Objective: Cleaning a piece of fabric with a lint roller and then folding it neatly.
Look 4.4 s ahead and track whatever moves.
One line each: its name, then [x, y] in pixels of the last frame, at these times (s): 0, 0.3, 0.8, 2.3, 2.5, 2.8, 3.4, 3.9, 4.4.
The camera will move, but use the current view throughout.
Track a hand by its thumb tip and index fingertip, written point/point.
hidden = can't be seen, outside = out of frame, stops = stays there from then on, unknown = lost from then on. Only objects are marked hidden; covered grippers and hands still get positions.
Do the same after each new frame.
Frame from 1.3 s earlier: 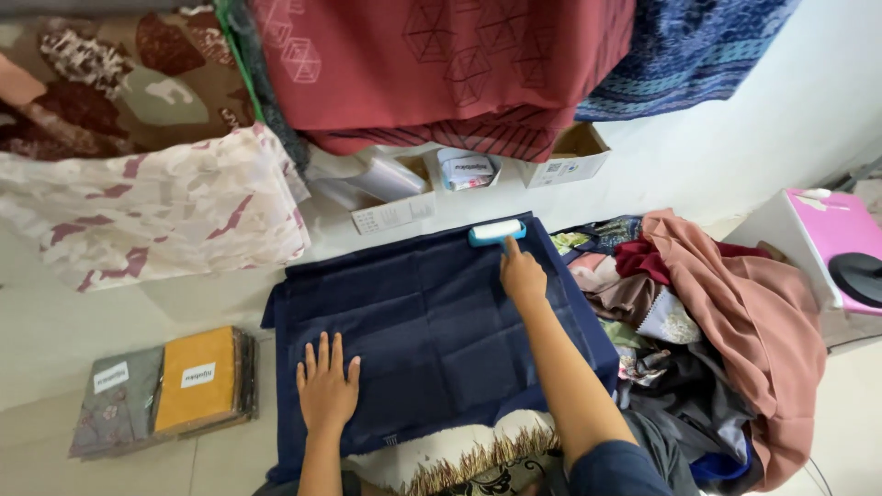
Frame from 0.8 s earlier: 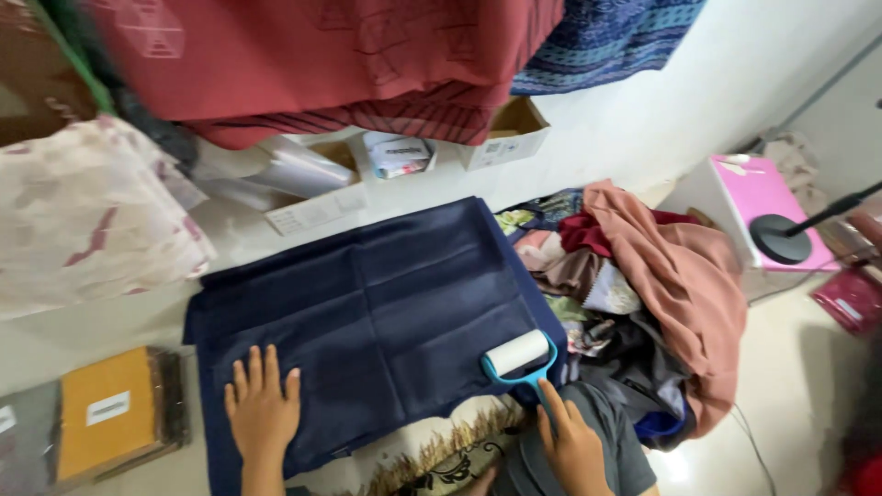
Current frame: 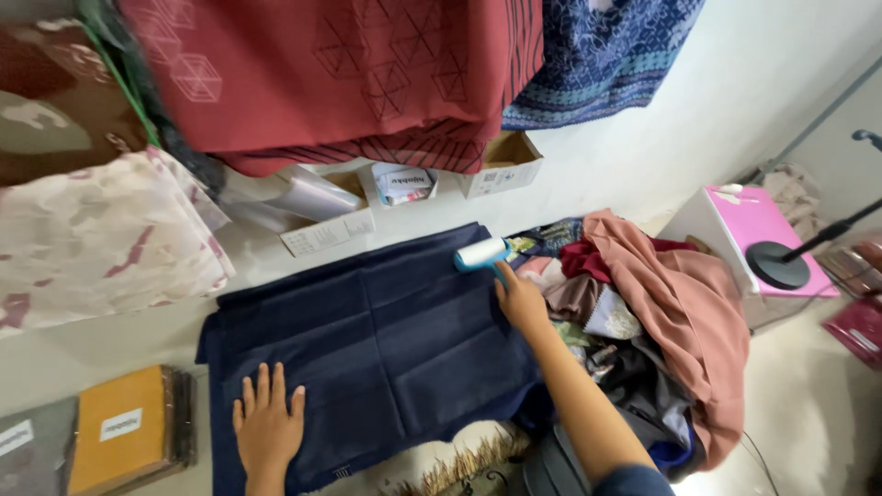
blue-handled lint roller: [488, 259] [550, 357] [555, 237] [510, 173] stops
navy blue fabric: [372, 350] [372, 350] [372, 350] [384, 348] [383, 337] [381, 328] [383, 355] [385, 355] [393, 367]
left hand: [301, 391]/[277, 364] [299, 393]/[275, 365] [300, 389]/[274, 361] outside/[263, 470] [262, 480]/[263, 468] [247, 457]/[249, 451] [236, 393]/[233, 394] [247, 369]/[240, 368] [228, 462]/[227, 451]
right hand: [496, 285]/[498, 265] [569, 401]/[568, 369] [575, 278]/[578, 251] [549, 364]/[537, 354] [541, 346]/[537, 336] [533, 339]/[535, 335] [511, 304]/[514, 296] [496, 288]/[497, 282] [554, 342]/[560, 344]

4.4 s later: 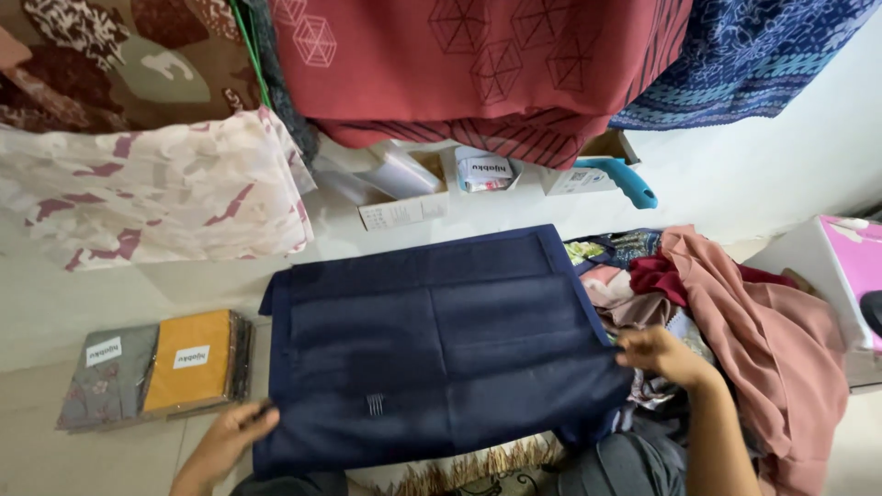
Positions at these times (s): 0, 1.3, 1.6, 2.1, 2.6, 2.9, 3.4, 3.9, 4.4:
navy blue fabric: [438, 351] [437, 339] [443, 341] [443, 343] [439, 345] [433, 341] [428, 335] [420, 333] [421, 306]
left hand: [275, 412]/[274, 401] [296, 285]/[288, 282] [294, 281]/[289, 288] [297, 279]/[288, 290] [296, 284]/[289, 292] [286, 277]/[282, 282] [277, 310]/[276, 307] [276, 323]/[272, 310] [213, 305]/[206, 300]
right hand: [614, 359]/[620, 362] [544, 241]/[548, 244] [548, 243]/[553, 246] [549, 244]/[554, 249] [546, 244]/[552, 242] [548, 241]/[551, 244] [559, 245]/[559, 242] [557, 255]/[557, 253] [621, 231]/[621, 229]

